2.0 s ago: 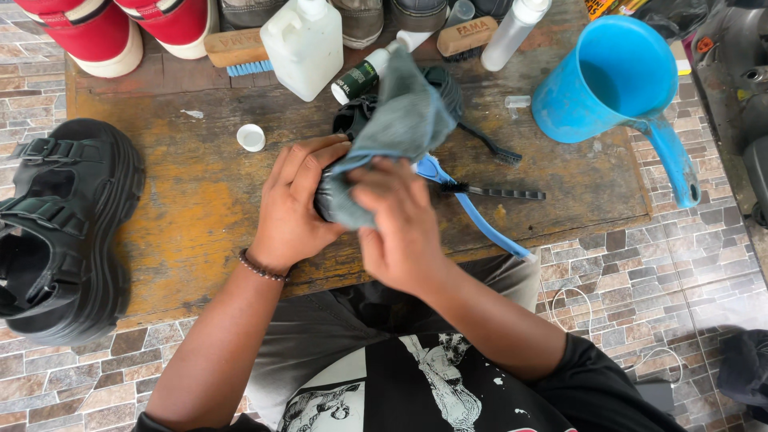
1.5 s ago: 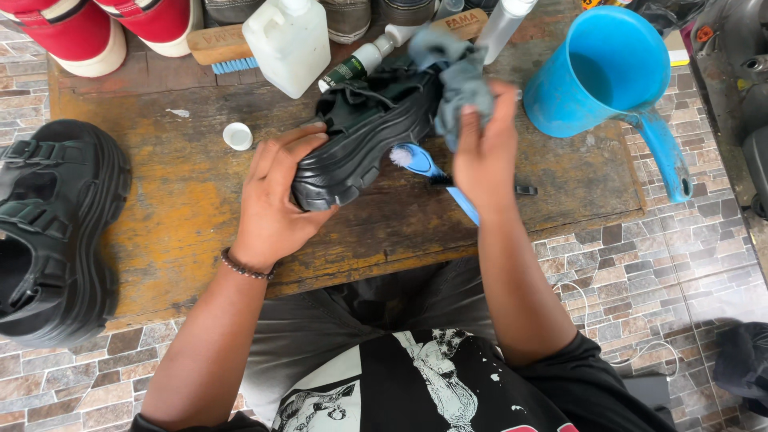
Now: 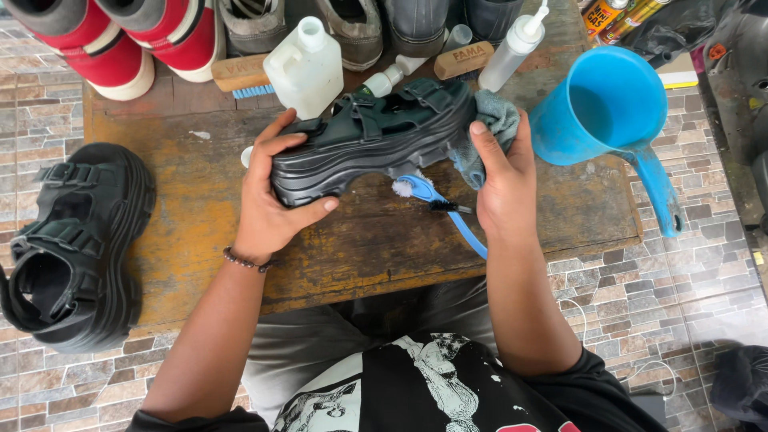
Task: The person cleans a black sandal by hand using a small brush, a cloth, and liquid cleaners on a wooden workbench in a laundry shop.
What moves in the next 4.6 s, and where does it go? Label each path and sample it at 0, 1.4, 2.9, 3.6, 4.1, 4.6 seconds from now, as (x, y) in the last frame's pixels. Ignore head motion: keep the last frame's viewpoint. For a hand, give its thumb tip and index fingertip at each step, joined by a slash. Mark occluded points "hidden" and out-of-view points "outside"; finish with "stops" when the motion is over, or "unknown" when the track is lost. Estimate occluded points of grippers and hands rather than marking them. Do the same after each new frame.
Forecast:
gray-green cloth: (490, 134) (483, 96) (473, 115) stops
blue brush with white bristles: (454, 214) (454, 214) (391, 232) stops
small black brush with black bristles: (458, 208) (458, 208) (382, 223) (387, 168) stops
left hand: (338, 202)/(299, 137) (347, 196)/(316, 143) (344, 192)/(309, 141) stops
right hand: (484, 126)/(500, 98) (476, 132)/(480, 111) (392, 236)/(380, 221) (460, 159)/(460, 147) (442, 160)/(446, 154) (485, 165)/(493, 157)

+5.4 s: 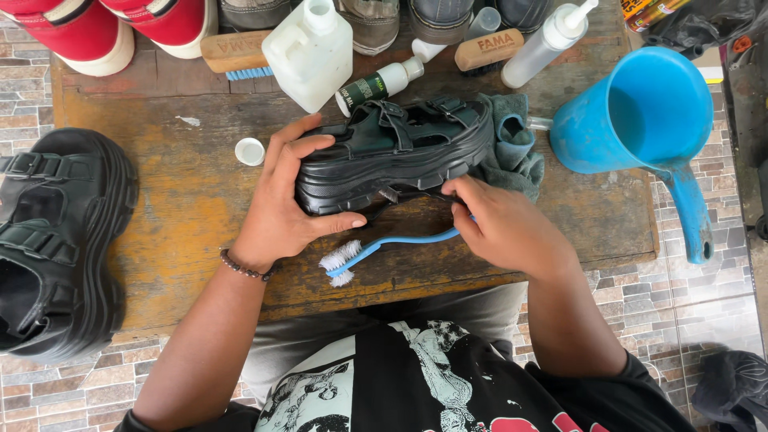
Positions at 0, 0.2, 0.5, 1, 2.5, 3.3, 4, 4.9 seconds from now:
small black brush with gray bristles: (430, 192) (436, 219) (479, 179) (425, 194) (402, 177) (445, 174) (401, 174) (434, 175)
left hand: (363, 221)/(330, 141) (362, 219)/(332, 142) (372, 216)/(340, 155) (382, 210)/(343, 156) (375, 214)/(338, 160) (379, 215)/(347, 158) stops
right hand: (458, 209)/(450, 194) (468, 229)/(446, 209) (497, 207)/(475, 179) (471, 211)/(449, 188) (452, 167)/(396, 169) (490, 177)/(461, 166) (444, 168)/(392, 170) (482, 181)/(449, 159)

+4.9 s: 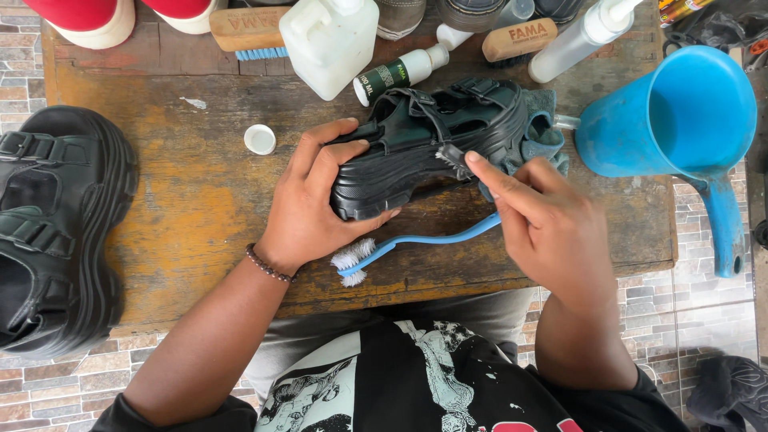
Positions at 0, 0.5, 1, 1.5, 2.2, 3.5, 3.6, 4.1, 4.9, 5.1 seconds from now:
small black brush with gray bristles: (478, 180) (419, 188) (543, 148) (446, 183) (435, 194) (435, 194) (435, 194) hidden hidden hidden
left hand: (397, 209)/(364, 146) (392, 209)/(362, 146) (387, 204)/(354, 135) (387, 202)/(355, 136) (373, 140)/(348, 128) (335, 135)/(350, 135) (335, 139)/(350, 137) (366, 156)/(352, 142) (362, 152)/(349, 141) (360, 148)/(347, 137)
right hand: (508, 182)/(476, 157) (446, 198)/(416, 175) (542, 162)/(539, 125) (444, 188)/(420, 182) (462, 176)/(445, 134) (411, 211)/(401, 147) (395, 222)/(375, 165) (417, 214)/(395, 178) (420, 194)/(431, 185) (421, 256)/(426, 233)

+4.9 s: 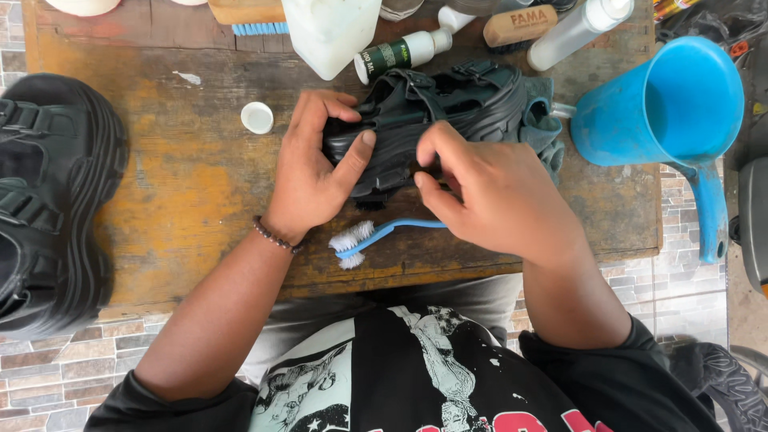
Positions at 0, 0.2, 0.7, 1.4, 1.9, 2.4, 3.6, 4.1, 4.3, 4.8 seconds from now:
black platform sandal: (422, 122) (423, 126) (424, 123) (430, 130) (430, 135) (433, 128) (439, 126) (435, 136) (437, 130) (439, 130)
blue brush with white bristles: (406, 222) (406, 229) (483, 208) (457, 190) (479, 168) (419, 204) (421, 183) (465, 179) (415, 205) (437, 175)
left hand: (365, 136)/(351, 125) (363, 133)/(349, 121) (364, 134)/(353, 118) (366, 149)/(367, 131) (351, 137)/(379, 119) (336, 129)/(375, 119) (335, 133)/(374, 125) (340, 149)/(380, 122) (338, 149)/(381, 122) (336, 144)/(374, 123)
right hand: (421, 180)/(433, 170) (419, 244)/(423, 221) (467, 200)/(451, 149) (463, 193)/(437, 150) (492, 178)/(470, 133) (434, 216)/(405, 178) (422, 196)/(404, 151) (469, 181)/(448, 135) (422, 211)/(393, 173) (436, 180)/(421, 133)

